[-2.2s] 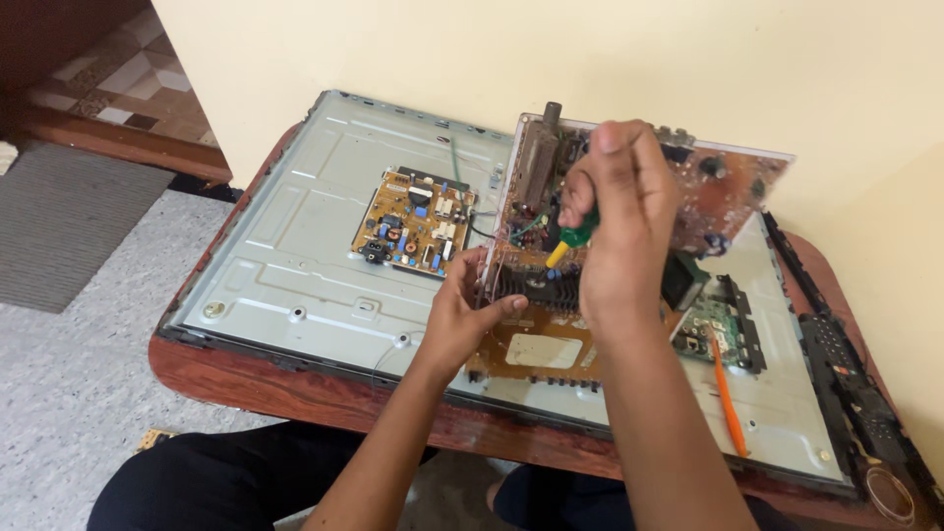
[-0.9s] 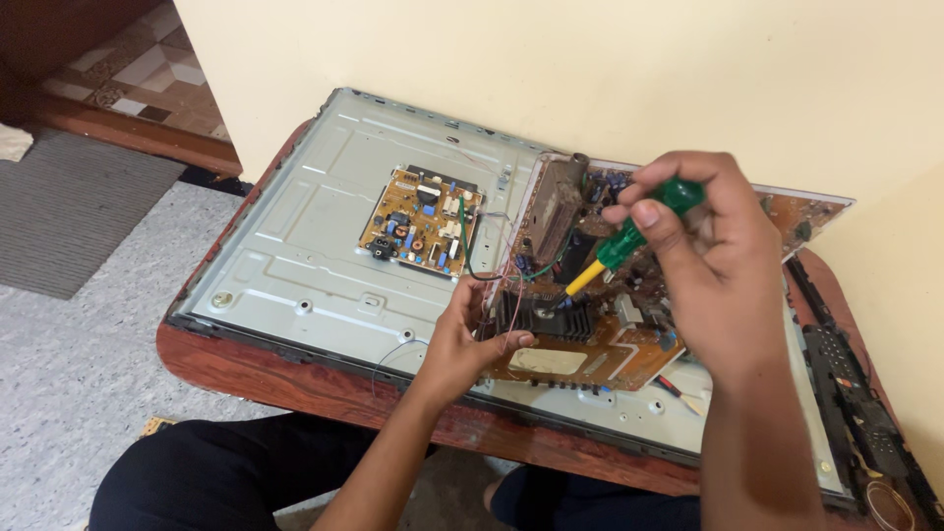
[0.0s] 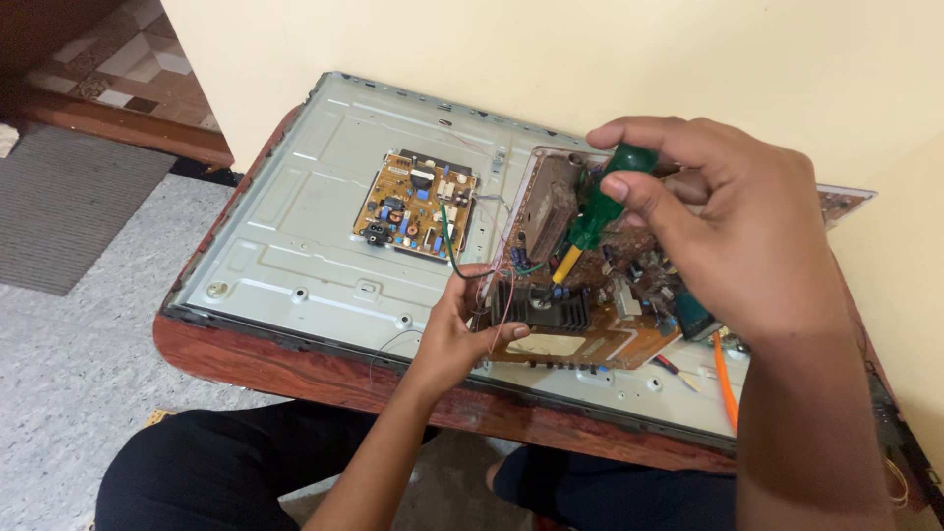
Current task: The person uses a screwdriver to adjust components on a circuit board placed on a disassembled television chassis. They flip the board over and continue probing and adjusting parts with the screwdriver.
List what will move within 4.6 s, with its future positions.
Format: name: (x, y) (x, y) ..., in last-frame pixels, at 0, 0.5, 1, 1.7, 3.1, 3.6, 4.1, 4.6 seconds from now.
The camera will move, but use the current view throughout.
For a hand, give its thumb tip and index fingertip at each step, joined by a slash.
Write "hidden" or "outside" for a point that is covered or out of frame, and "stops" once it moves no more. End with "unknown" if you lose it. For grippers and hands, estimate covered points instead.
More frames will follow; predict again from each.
green-handled screwdriver with yellow shaft: (594, 221) (599, 218) (611, 219) (595, 220) (625, 215) (628, 213) (620, 211) (604, 210)
right hand: (608, 183)/(600, 138) (611, 183)/(636, 135) (616, 173)/(631, 123) (627, 171)/(614, 132) (664, 184)/(661, 132) (672, 182)/(664, 133) (664, 178)/(651, 130) (622, 178)/(628, 128)

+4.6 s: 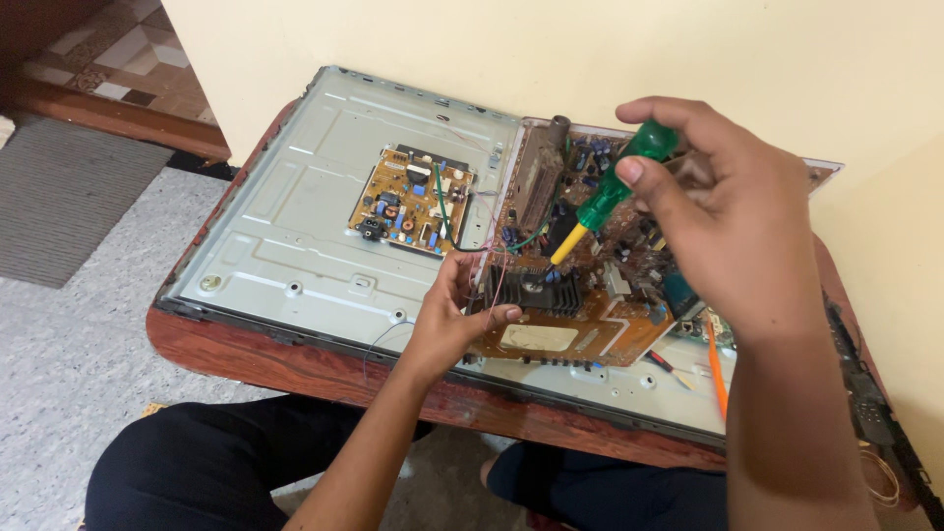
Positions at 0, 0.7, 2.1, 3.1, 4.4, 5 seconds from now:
large brown circuit board: (608, 251) (605, 250) (602, 249) (602, 250) (556, 269) (600, 243)
green-handled screwdriver with yellow shaft: (603, 199) (598, 198) (600, 204) (593, 195) (571, 205) (896, 311)
left hand: (519, 313)/(493, 261) (518, 312)/(492, 259) (508, 302)/(491, 262) (505, 302)/(489, 262) (507, 305)/(489, 261) (503, 296)/(485, 253)
right hand: (622, 167)/(629, 116) (609, 159)/(635, 112) (618, 168)/(637, 120) (626, 178)/(617, 109) (560, 166)/(602, 108) outside/(942, 256)

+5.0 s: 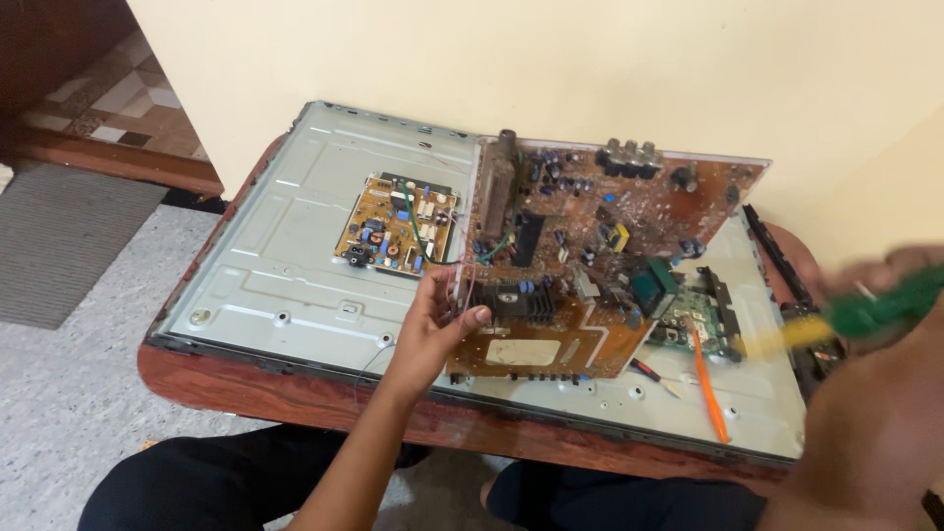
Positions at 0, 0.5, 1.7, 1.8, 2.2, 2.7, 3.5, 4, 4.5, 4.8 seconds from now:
large brown circuit board: (578, 258) (574, 259) (478, 346) (476, 341) (474, 333) (470, 327) (487, 334) (482, 334) stops
green-handled screwdriver with yellow shaft: (855, 316) (687, 372) (529, 240) (527, 241) (614, 202) (738, 356) (674, 373) stops
orange toothbrush: (706, 383) (706, 383) (706, 383) (706, 383) (706, 383) (706, 383) (706, 383) (730, 373) (540, 394) (539, 425)
left hand: (484, 315)/(466, 274) (484, 320)/(461, 273) (458, 416)/(439, 420) (466, 417)/(447, 416) (456, 411)/(442, 417) (448, 411)/(432, 417) (358, 358)/(334, 311) (383, 401)/(354, 320) (379, 401)/(360, 323) (378, 399)/(338, 339)
right hand: (924, 250)/(891, 260) (658, 348)/(662, 332) (519, 255)/(526, 246) (518, 256)/(525, 247) (584, 208)/(601, 214) (735, 353)/(734, 356) (720, 400)/(730, 379) (761, 404)/(755, 380) (585, 444)/(566, 403) (563, 468)/(552, 435)

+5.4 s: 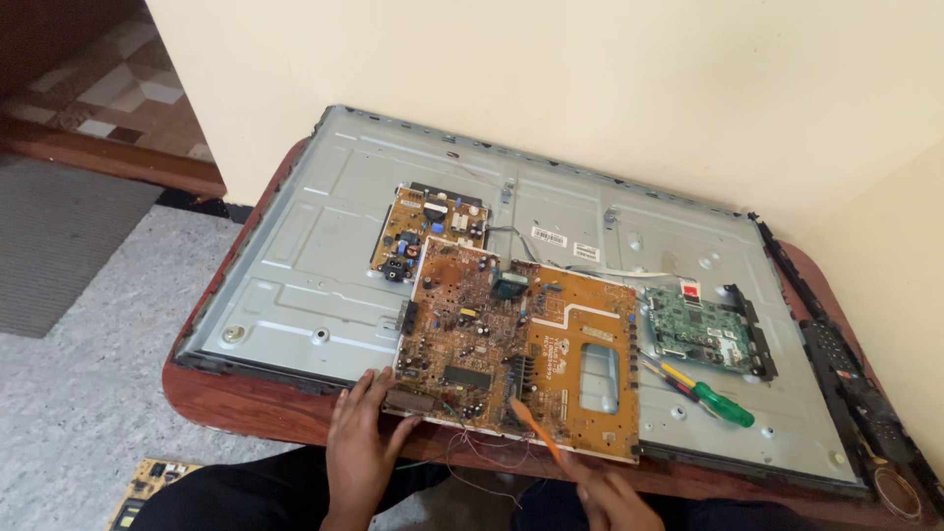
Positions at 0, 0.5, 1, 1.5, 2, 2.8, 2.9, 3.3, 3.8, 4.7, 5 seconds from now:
orange toothbrush: (541, 432) (544, 404) (549, 439) (543, 442) (544, 440) (545, 449) (571, 453) (573, 454) (561, 442) (490, 414) (491, 425)
right hand: (586, 489)/(570, 450) (581, 460)/(567, 424) (575, 489)/(569, 458) (565, 486)/(558, 452) (583, 501)/(568, 455) (598, 502)/(579, 463) (631, 502)/(609, 470) (629, 501)/(608, 462) (610, 499)/(595, 467) (487, 511)/(499, 447) (487, 518)/(498, 449)

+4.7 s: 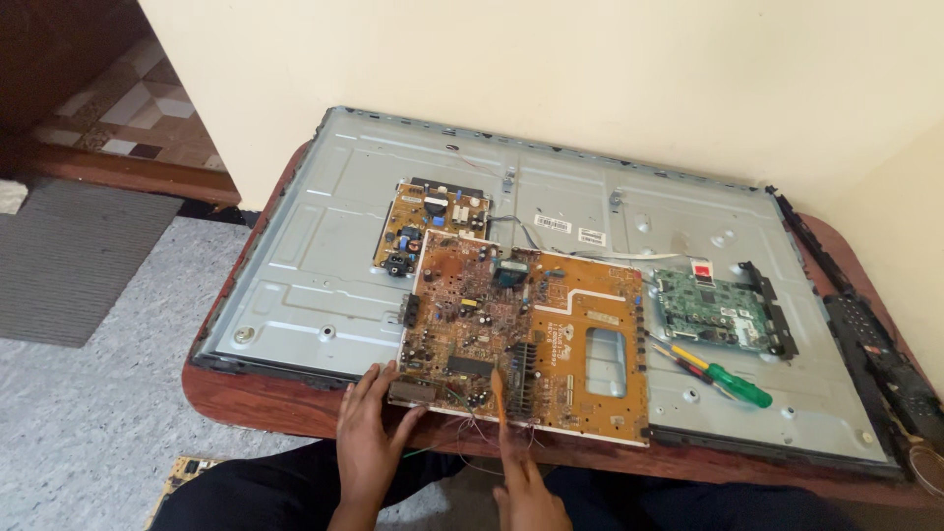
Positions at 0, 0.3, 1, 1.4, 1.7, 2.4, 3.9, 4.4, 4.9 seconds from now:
orange toothbrush: (501, 406) (502, 416) (475, 412) (478, 411) (476, 407) (486, 405) (449, 385) (459, 384) (460, 360)
right hand: (499, 501)/(509, 437) (499, 508)/(508, 439) (494, 491)/(485, 428) (516, 483)/(496, 421) (517, 471)/(494, 418) (509, 480)/(500, 423) (512, 418)/(468, 392) (518, 434)/(478, 395) (510, 412)/(473, 375)

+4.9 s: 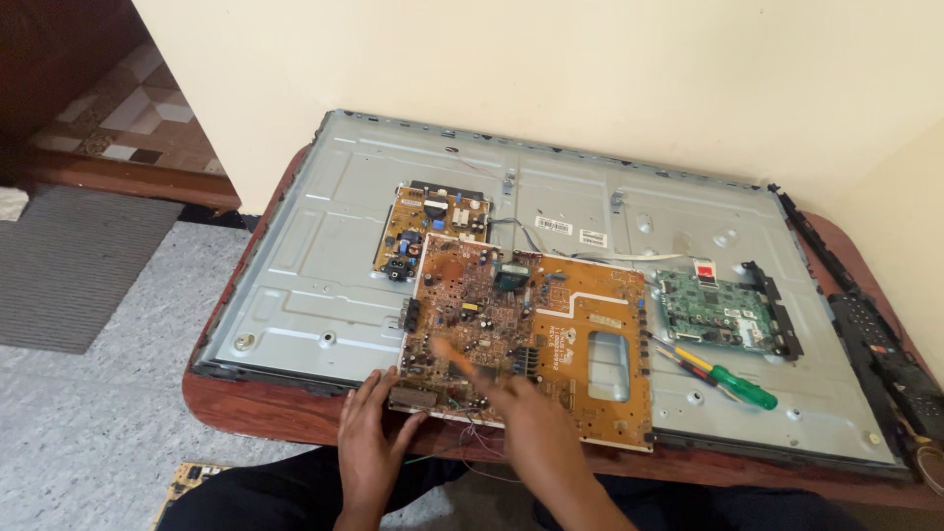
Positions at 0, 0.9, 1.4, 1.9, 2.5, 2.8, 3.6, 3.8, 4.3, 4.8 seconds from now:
orange toothbrush: (463, 363) (440, 336) (437, 332) (436, 320) (395, 302) (429, 305) (449, 325) (444, 343) (478, 324) (475, 363)
right hand: (514, 416)/(476, 379) (447, 367)/(445, 333) (446, 370)/(443, 336) (479, 343)/(454, 330) (423, 311)/(434, 312) (475, 331)/(447, 312) (465, 381)/(460, 343) (472, 400)/(460, 363) (514, 357)/(490, 335) (504, 415)/(487, 378)

